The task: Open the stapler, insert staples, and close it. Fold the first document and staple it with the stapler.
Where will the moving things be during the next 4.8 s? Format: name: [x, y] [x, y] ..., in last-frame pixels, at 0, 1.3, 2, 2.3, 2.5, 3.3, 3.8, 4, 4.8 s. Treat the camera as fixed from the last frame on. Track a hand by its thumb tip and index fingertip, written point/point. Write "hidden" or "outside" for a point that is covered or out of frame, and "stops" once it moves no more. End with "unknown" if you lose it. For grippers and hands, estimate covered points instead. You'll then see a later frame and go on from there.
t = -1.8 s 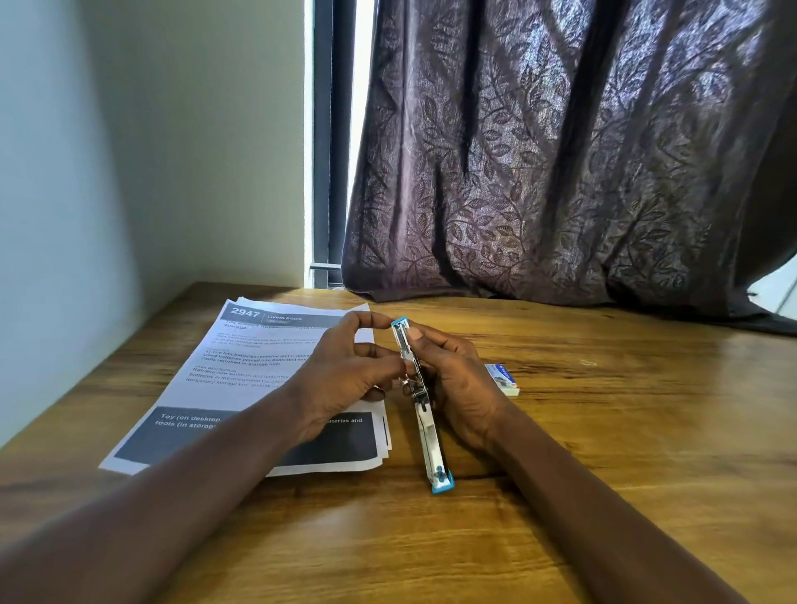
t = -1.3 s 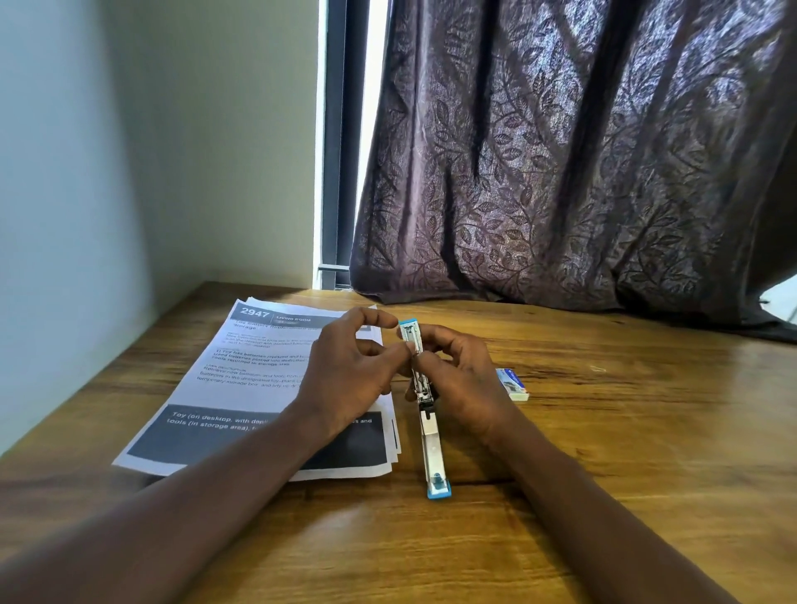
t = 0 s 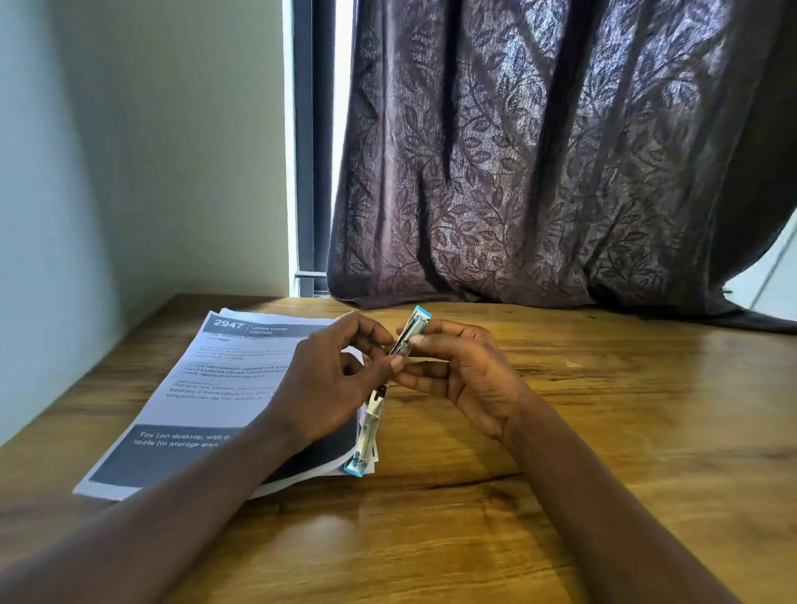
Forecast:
blue and silver stapler: [381, 390] [396, 347] [398, 341] [424, 361] [423, 375] [439, 385] stops
printed sheet headed 2947: [237, 396] [237, 396] [237, 396] [237, 396] [237, 396] [279, 392] [323, 338] [324, 332] [325, 339]
left hand: [400, 363]/[388, 346] [391, 358]/[388, 338] [393, 373]/[389, 345] [335, 336]/[318, 315] [275, 334]/[252, 322] [234, 355]/[204, 338] [251, 307]/[218, 285] [252, 314]/[234, 275] [249, 310]/[247, 278]
right hand: [409, 343]/[399, 341] [385, 336]/[381, 332] [376, 354]/[387, 341] [398, 367]/[417, 357] [406, 374]/[426, 355] [333, 342]/[354, 340] [394, 288]/[416, 271] [398, 290]/[403, 272] [388, 320]/[391, 301]

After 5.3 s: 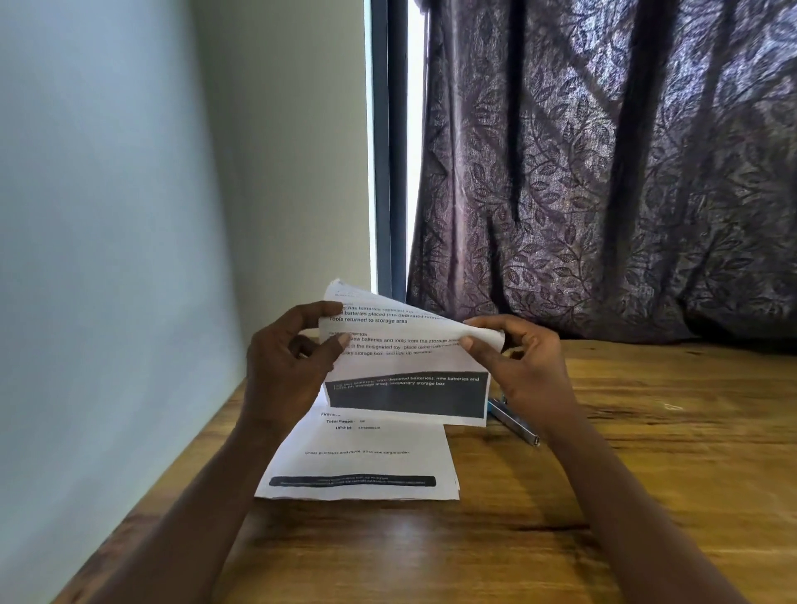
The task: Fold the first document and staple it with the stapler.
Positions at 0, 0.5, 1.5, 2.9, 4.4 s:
printed sheet headed 2947: [408, 349] [409, 359] [438, 395] [416, 429] [411, 469]
left hand: [345, 333]/[339, 312] [344, 323]/[342, 324] [378, 365]/[359, 370] [361, 372]/[364, 361] [377, 416]/[382, 418]
right hand: [466, 341]/[469, 328] [476, 337]/[475, 330] [481, 354]/[483, 335] [465, 378]/[466, 365] [458, 421]/[443, 417]

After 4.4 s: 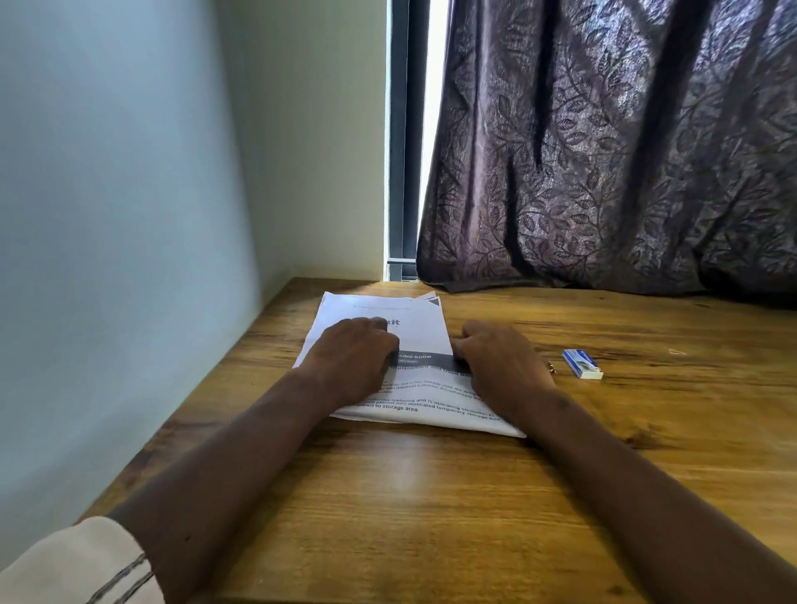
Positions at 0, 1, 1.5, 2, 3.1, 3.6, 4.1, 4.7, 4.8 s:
printed sheet headed 2947: [426, 392] [420, 373] [435, 393] [433, 394] [395, 385] [400, 381] [417, 404] [462, 439] [459, 438]
left hand: [391, 348]/[395, 351] [409, 371]/[395, 353] [416, 377]/[397, 352] [415, 377]/[395, 356] [355, 358]/[328, 323] [376, 346]/[354, 360] [379, 343]/[385, 309] [405, 340]/[410, 337] [430, 319]/[443, 315]
right hand: [469, 354]/[455, 352] [419, 373]/[458, 352] [471, 406]/[490, 369] [465, 371]/[453, 347] [417, 364]/[422, 351] [414, 363]/[434, 349] [416, 330]/[419, 306] [446, 366]/[444, 366] [446, 368]/[444, 369]

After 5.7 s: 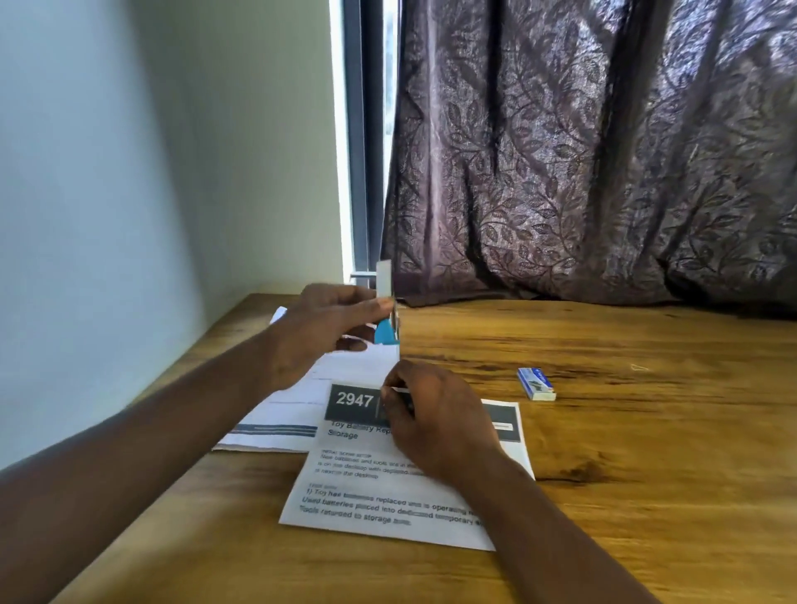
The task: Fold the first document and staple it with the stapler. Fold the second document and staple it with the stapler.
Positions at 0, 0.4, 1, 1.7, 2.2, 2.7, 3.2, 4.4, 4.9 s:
blue and silver stapler: [385, 305] [339, 347] [350, 362] [344, 361] [347, 365] [322, 339] [310, 391] stops
printed sheet headed 2947: [392, 468] [377, 481] [375, 474] [355, 487] [359, 482] [363, 479] [378, 452] [520, 336] [497, 339]
left hand: [388, 305]/[389, 315] [342, 339]/[352, 348] [357, 362]/[363, 359] [356, 358]/[358, 370] [360, 364]/[360, 373] [331, 328]/[328, 337] [329, 333]/[323, 350] [454, 327]/[438, 319] [367, 352]/[341, 328]
right hand: [383, 385]/[383, 382] [378, 394]/[381, 395] [378, 392]/[381, 393] [337, 381]/[354, 344] [346, 396]/[363, 351] [367, 389]/[354, 381] [391, 362]/[382, 351] [516, 387]/[519, 356] [483, 375]/[485, 351]

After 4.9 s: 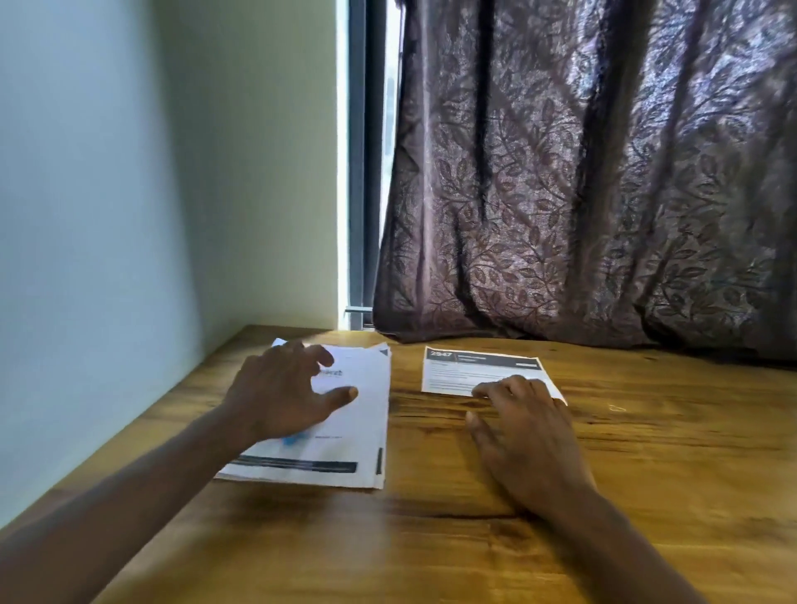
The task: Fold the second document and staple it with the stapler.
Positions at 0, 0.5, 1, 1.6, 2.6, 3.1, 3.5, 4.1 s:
blue and silver stapler: [294, 437] [291, 391] hidden hidden hidden hidden hidden hidden
white blinkit sheet: [334, 417] [334, 417] [333, 406] [350, 402] [361, 331] [361, 387] [360, 373] [350, 415]
left hand: [359, 386]/[335, 362] [303, 390]/[296, 376] [230, 375]/[223, 364] [280, 341]/[267, 335] [270, 350]/[268, 344] [291, 385]/[276, 388] [297, 380]/[275, 338] [297, 385]/[293, 338]
right hand: [468, 411]/[470, 388] [331, 392]/[384, 381] [379, 391]/[407, 369] [410, 367]/[410, 339] [458, 315]/[418, 334] [465, 304]/[422, 323] [396, 376]/[420, 332] [395, 383]/[400, 342]

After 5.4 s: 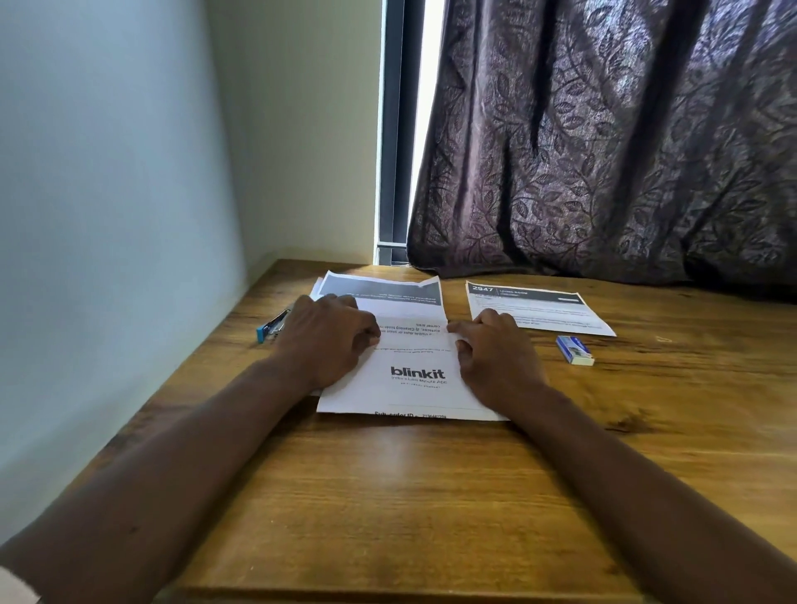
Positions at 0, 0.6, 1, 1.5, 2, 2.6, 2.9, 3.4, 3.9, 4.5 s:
blue and silver stapler: [273, 328] [273, 328] [273, 328] [273, 328] [273, 328] [292, 308] [299, 276] [339, 286] [343, 298] [344, 301]
white blinkit sheet: [411, 371] [420, 365] [412, 371] [420, 370] [397, 372] stops
left hand: [375, 329]/[382, 323] [450, 374]/[437, 335] [408, 375]/[387, 334] [407, 371]/[385, 332] [407, 372]/[383, 333] [309, 326]/[276, 327] [300, 264]/[303, 280] [340, 283]/[338, 274] [349, 300]/[346, 284] [347, 301]/[349, 285]
right hand: [457, 336]/[449, 318] [461, 338]/[453, 322] [466, 334]/[451, 311] [425, 324]/[421, 308] [398, 328]/[403, 327] [393, 326]/[392, 318] [391, 327]/[384, 318] [386, 319]/[382, 318] stops

